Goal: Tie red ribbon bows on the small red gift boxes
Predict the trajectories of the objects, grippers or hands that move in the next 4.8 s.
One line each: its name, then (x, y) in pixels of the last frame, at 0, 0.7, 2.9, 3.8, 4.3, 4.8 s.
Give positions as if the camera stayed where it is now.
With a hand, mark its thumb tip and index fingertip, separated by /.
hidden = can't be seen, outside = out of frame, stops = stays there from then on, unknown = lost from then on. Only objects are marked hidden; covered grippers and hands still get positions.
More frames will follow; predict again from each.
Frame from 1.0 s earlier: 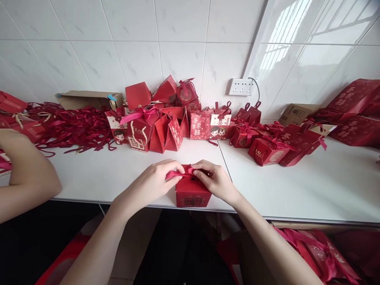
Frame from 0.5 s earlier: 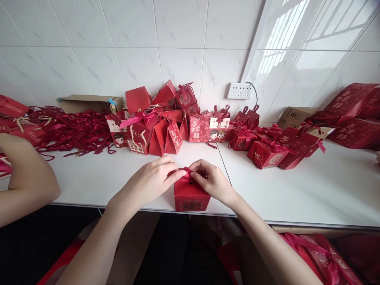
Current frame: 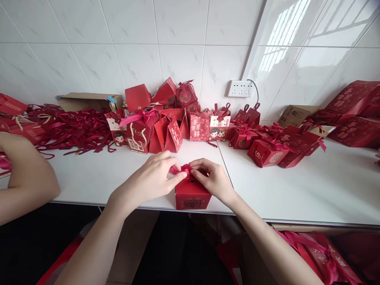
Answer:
small red gift box with gold emblem: (193, 192) (194, 191) hidden hidden hidden (172, 182)
red satin ribbon: (185, 169) (187, 171) (172, 160) (173, 159) (171, 159) (174, 165)
left hand: (181, 170)/(177, 174) (177, 173)/(183, 177) (176, 156)/(177, 159) (177, 157)/(176, 159) (179, 156)/(178, 159) (177, 155)/(173, 157)

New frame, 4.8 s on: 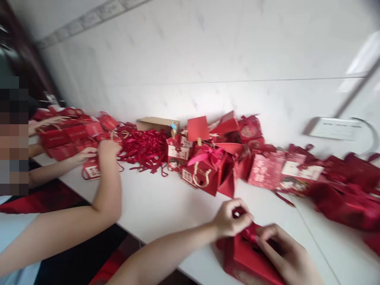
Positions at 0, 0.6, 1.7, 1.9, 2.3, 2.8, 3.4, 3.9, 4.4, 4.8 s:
small red gift box with gold emblem: (248, 260) (268, 266) (269, 271) (268, 266) (272, 272) (274, 273) (275, 278) (279, 279) (280, 278) (287, 281)
red satin ribbon: (249, 230) (261, 233) (269, 241) (271, 237) (275, 242) (278, 240) (280, 248) (282, 247) (286, 256) (288, 260)
left hand: (256, 217)/(247, 216) (281, 231)/(273, 226) (280, 230)/(271, 227) (272, 235)/(269, 230) (277, 252)/(277, 242) (284, 244)/(276, 240) (286, 243)/(276, 242) (282, 239)/(273, 241) (268, 249)/(267, 251) (272, 254)/(272, 253)
right hand: (255, 234)/(261, 245) (271, 241)/(276, 247) (288, 254)/(311, 265) (292, 251)/(310, 266) (298, 253)/(318, 271) (298, 249)/(313, 265) (300, 269)/(298, 267) (313, 269)/(300, 266) outside/(326, 279) (331, 281)/outside

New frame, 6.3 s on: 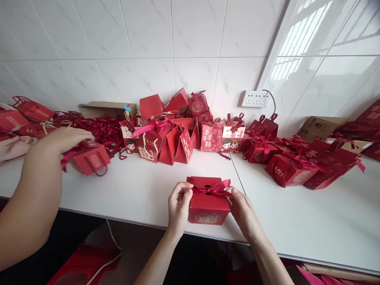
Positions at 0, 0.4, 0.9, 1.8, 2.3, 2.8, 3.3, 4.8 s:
left hand: (190, 189)/(191, 190) (188, 191)/(188, 193) (190, 188)/(180, 203) (118, 188)/(128, 172) (177, 179)/(182, 177) (198, 170)/(198, 174) (207, 172)/(206, 169) (137, 176)/(160, 188)
right hand: (229, 187)/(226, 203) (223, 192)/(229, 206) (222, 191)/(232, 211) (274, 182)/(254, 171) (239, 186)/(234, 193) (222, 168)/(220, 174) (222, 173)/(223, 178) unknown

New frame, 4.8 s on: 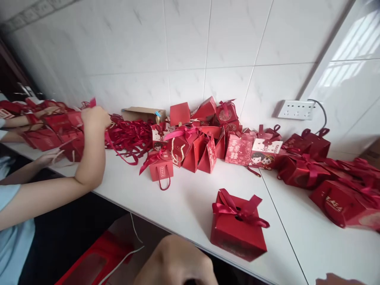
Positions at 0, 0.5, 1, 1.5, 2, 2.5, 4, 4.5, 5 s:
small red gift box with gold emblem: (238, 228) (238, 228) (236, 228) (218, 213) (218, 213) (217, 215) (224, 219) stops
red satin ribbon: (239, 213) (239, 213) (239, 213) (239, 213) (239, 213) (239, 213) (225, 202) (220, 203) (221, 201)
left hand: (170, 180)/(188, 195) (180, 205)/(195, 213) (220, 234)/(216, 226) (180, 197)/(162, 181) (203, 188)/(210, 187) (205, 205)/(203, 188) (221, 201)/(219, 201) (160, 135)/(185, 135) (219, 190)/(218, 196)

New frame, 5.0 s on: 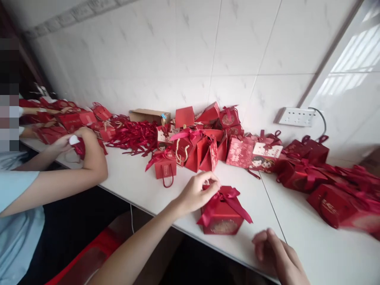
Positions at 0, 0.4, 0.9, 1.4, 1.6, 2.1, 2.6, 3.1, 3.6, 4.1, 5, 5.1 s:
left hand: (220, 186)/(219, 191) (225, 192)/(223, 195) (226, 196)/(221, 196) (228, 198)/(223, 198) (229, 197)/(222, 197) (214, 186)/(214, 184) (214, 188)/(210, 192) (212, 189)/(213, 188) (218, 196)/(210, 193) (219, 192)/(214, 191) (212, 191)/(212, 190) (213, 190)/(213, 189)
right hand: (262, 227)/(257, 252) (250, 208)/(248, 232) (251, 222)/(245, 245) (207, 213)/(192, 233) (206, 218)/(192, 242) (263, 220)/(256, 250) (244, 232)/(254, 253) (239, 197)/(235, 191) (242, 197)/(238, 197) (242, 197)/(238, 197) (241, 224)/(242, 252) (244, 227)/(244, 256)

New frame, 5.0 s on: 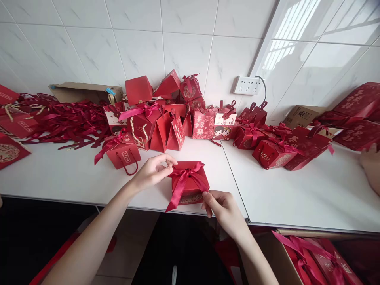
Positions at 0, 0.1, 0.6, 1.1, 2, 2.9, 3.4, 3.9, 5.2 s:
small red gift box with gold emblem: (189, 184) (191, 186) (191, 188) (194, 187) (194, 187) (194, 187) (193, 187) (194, 186) (195, 190)
red satin ribbon: (188, 173) (189, 174) (191, 176) (193, 175) (192, 174) (194, 175) (194, 174) (194, 174) (197, 181)
left hand: (174, 169)/(175, 167) (175, 167)/(176, 166) (192, 174)/(189, 177) (194, 175)/(192, 176) (184, 159)/(174, 169) (178, 168)/(171, 180) (172, 168)/(169, 182) (184, 188)/(180, 200) (194, 179)/(191, 181)
right hand: (201, 190)/(204, 211) (204, 192)/(206, 214) (206, 195)/(209, 218) (172, 209)/(165, 234) (208, 157)/(216, 169) (211, 164)/(215, 178) unknown

